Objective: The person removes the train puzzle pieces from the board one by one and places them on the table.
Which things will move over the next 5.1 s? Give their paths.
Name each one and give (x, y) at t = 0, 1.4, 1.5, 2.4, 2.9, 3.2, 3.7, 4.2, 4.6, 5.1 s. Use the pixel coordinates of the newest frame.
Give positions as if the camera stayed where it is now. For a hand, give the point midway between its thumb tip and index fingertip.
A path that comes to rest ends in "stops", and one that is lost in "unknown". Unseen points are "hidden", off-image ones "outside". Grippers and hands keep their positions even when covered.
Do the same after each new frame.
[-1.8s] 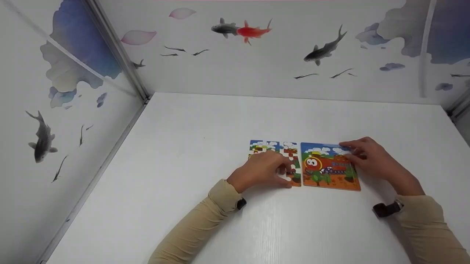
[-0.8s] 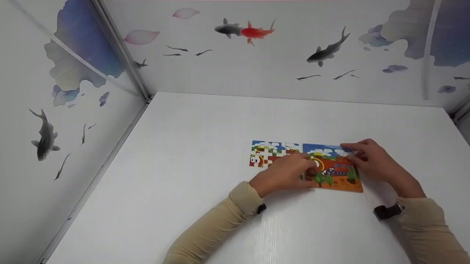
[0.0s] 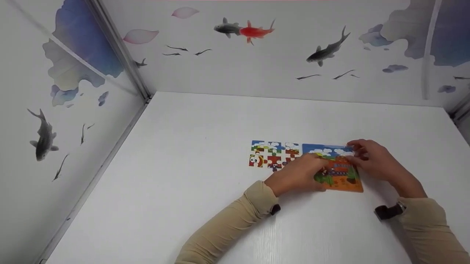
orange puzzle piece with green cactus edge: (335, 180) (335, 180) (335, 180) (334, 179) (335, 178) (335, 171) (317, 159) (296, 160) (284, 160) (278, 170)
left hand: (330, 181) (332, 177) (332, 176) (334, 181) (332, 179) (333, 171) (315, 163) (296, 163) (284, 165) (277, 174)

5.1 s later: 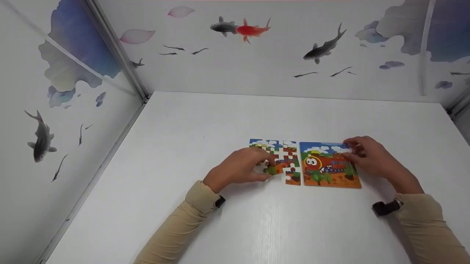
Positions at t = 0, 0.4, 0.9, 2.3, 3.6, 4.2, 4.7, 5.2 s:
orange puzzle piece with green cactus edge: (276, 168) (275, 172) (275, 175) (273, 178) stops
left hand: (275, 172) (275, 176) (274, 178) (292, 174) (318, 173) (319, 175) (321, 175) (320, 170)

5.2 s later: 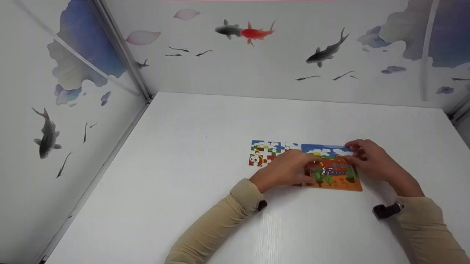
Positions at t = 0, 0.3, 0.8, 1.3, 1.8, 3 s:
green cactus corner puzzle piece: (315, 175) (316, 169) (304, 161) (284, 161) (267, 166) (257, 166)
left hand: (322, 172) (321, 167) (307, 163) (288, 163) (272, 167) (257, 162)

